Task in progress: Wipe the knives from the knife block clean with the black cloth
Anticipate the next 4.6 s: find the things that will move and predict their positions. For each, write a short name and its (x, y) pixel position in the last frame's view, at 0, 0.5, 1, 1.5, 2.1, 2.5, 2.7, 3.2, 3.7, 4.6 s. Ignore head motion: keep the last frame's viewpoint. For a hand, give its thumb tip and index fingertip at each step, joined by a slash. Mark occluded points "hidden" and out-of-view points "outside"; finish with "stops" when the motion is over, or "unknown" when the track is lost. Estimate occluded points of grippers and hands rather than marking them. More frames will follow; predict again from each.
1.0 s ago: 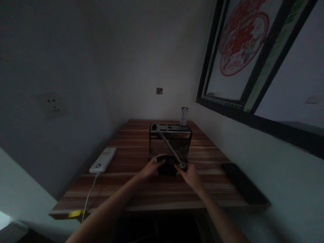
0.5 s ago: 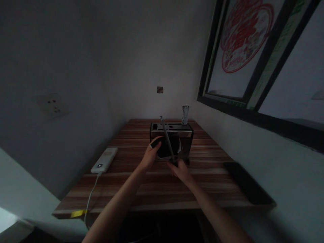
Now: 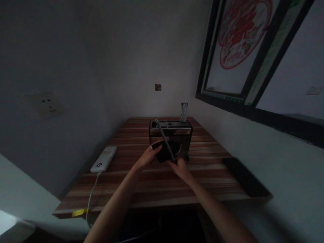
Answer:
black cloth with white edging: (166, 151) (169, 151) (172, 152) (173, 152) (172, 152) (171, 151) (170, 150) (157, 138) (142, 125) (155, 135)
long knife with black handle: (168, 144) (172, 144) (170, 144) (168, 146) (166, 146) (165, 144) (165, 144) (160, 148) (158, 148) (163, 149)
left hand: (162, 146)/(164, 144) (160, 146)/(167, 149) (171, 161)/(171, 153) (174, 160)/(172, 150) (172, 157)/(170, 150) (171, 156)/(170, 150) (170, 155)/(169, 150) (159, 144)/(157, 141) (144, 128)/(144, 125) (156, 138)/(156, 136)
right hand: (167, 161)/(170, 165) (167, 160)/(173, 168) (167, 162)/(173, 171) (167, 164)/(170, 169) (166, 164)/(166, 164) (166, 163)/(168, 168) (166, 162)/(165, 163) stops

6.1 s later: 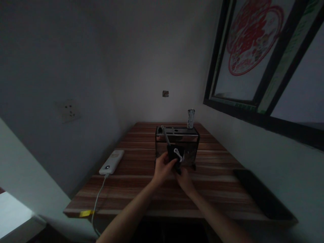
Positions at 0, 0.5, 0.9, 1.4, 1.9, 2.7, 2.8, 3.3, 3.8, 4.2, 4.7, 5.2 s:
black cloth with white edging: (176, 155) (163, 144) (154, 133) (155, 129) (167, 142) (174, 156) (174, 156) (174, 156) (174, 157) (172, 155) (164, 140) (155, 124)
long knife with black handle: (171, 150) (167, 154) (166, 154) (167, 152) (172, 155) (170, 151) (170, 151) (169, 151) (169, 152) (168, 152) (168, 152) (167, 150)
left hand: (177, 159)/(174, 153) (164, 148)/(163, 144) (157, 137)/(156, 134) (157, 133)/(157, 131) (169, 145)/(167, 144) (177, 162)/(174, 156) (177, 162)/(174, 156) (175, 161)/(173, 155) (176, 162)/(173, 156) (175, 159)/(173, 155) (166, 145)/(166, 142) (157, 127)/(158, 125)

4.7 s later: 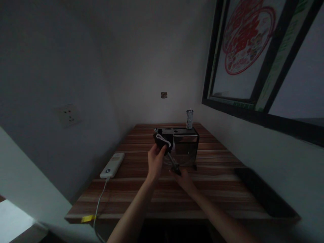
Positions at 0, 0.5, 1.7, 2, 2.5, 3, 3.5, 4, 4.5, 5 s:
black cloth with white edging: (164, 142) (155, 125) (171, 148) (175, 154) (177, 156) (176, 157) (171, 152) (159, 136) (154, 126) (166, 137)
left hand: (166, 146)/(166, 143) (157, 129)/(157, 127) (173, 153)/(172, 149) (177, 158)/(175, 154) (178, 162)/(177, 156) (178, 163)/(176, 157) (174, 157)/(172, 152) (163, 140)/(162, 136) (157, 131)/(157, 127) (168, 142)/(167, 140)

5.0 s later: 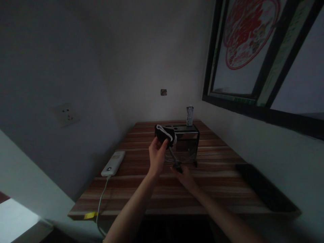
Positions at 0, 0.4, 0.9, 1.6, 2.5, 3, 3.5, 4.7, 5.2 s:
black cloth with white edging: (166, 135) (172, 144) (177, 153) (176, 155) (173, 152) (162, 133) (165, 136) (173, 156) (176, 159)
left hand: (168, 140)/(167, 138) (173, 148)/(171, 145) (179, 158)/(177, 152) (179, 161)/(176, 153) (172, 148)/(172, 148) (159, 129)/(161, 131) (161, 134)/(164, 133) (175, 154)/(172, 150) (179, 159)/(175, 152)

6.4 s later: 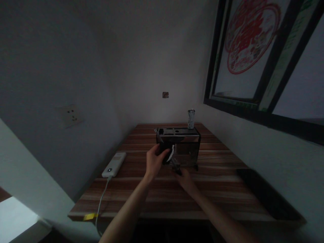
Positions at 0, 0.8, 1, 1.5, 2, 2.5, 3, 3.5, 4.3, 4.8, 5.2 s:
black cloth with white edging: (167, 153) (157, 135) (161, 141) (172, 158) (175, 164) (174, 164) (171, 161) (158, 141) (166, 146) (176, 162) (176, 164)
left hand: (169, 150)/(166, 146) (159, 132)/(157, 131) (163, 138)/(161, 137) (174, 156)/(170, 155) (178, 164)/(172, 160) (177, 164)/(171, 160) (173, 160)/(167, 158) (160, 138)/(156, 138) (169, 143)/(166, 140) (177, 159)/(174, 157) (179, 164)/(174, 160)

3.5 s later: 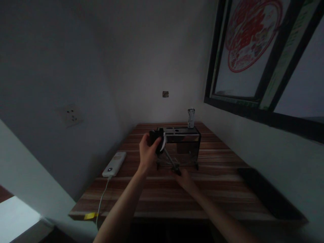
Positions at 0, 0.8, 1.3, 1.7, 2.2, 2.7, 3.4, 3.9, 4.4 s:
black cloth with white edging: (157, 140) (166, 146) (176, 161) (176, 163) (171, 159) (156, 135) (169, 147) (177, 161) (176, 164)
left hand: (160, 138)/(156, 138) (169, 143)/(166, 139) (177, 158)/(174, 157) (179, 164)/(174, 159) (173, 157)/(169, 154) (158, 134)/(155, 132) (171, 144)/(168, 143) (178, 160)/(175, 158) (178, 164)/(174, 159)

